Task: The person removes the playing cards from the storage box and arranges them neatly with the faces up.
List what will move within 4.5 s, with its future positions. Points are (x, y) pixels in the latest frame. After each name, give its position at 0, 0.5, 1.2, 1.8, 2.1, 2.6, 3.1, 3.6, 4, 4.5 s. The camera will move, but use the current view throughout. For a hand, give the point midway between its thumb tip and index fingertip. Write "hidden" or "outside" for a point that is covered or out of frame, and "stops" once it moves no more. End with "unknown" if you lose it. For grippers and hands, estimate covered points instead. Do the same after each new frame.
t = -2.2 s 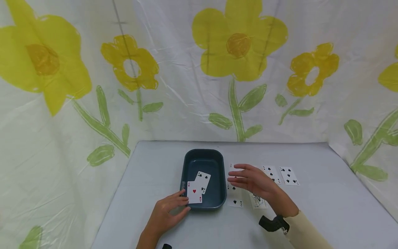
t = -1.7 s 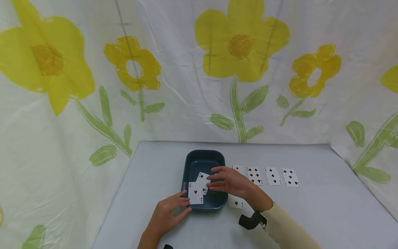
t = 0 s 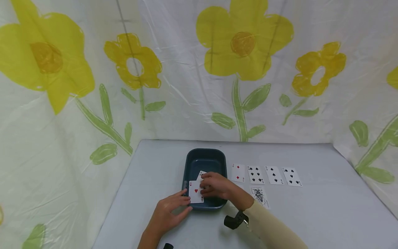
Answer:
ace of hearts playing card: (196, 192) (195, 191) (194, 190) (194, 190) (194, 191) (194, 190) (194, 188) (206, 181) (225, 179) (248, 183)
right hand: (198, 180) (200, 180) (201, 179) (198, 181) (195, 183) (193, 186) (195, 181) (206, 173) (226, 170) (247, 173)

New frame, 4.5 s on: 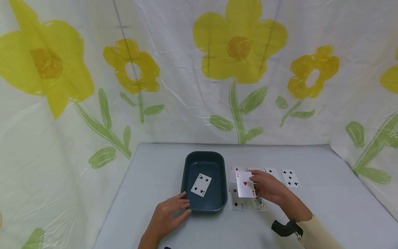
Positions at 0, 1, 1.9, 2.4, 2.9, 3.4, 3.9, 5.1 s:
ace of hearts playing card: (246, 184) (283, 197) (282, 198) stops
right hand: (246, 175) (282, 188) (286, 188) (291, 188) (275, 174) (243, 167) (213, 173) (204, 175)

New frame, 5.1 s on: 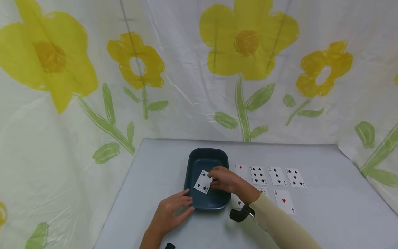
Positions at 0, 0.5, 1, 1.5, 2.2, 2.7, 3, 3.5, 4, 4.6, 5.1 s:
four of spades playing card: (203, 182) (196, 181) (196, 181) (198, 180) (196, 180) (197, 177) (200, 174) (225, 173) (255, 175) (287, 188) (301, 199)
right hand: (207, 173) (203, 173) (205, 172) (201, 175) (197, 179) (199, 175) (202, 172) (228, 171) (259, 174) (291, 187) (306, 196)

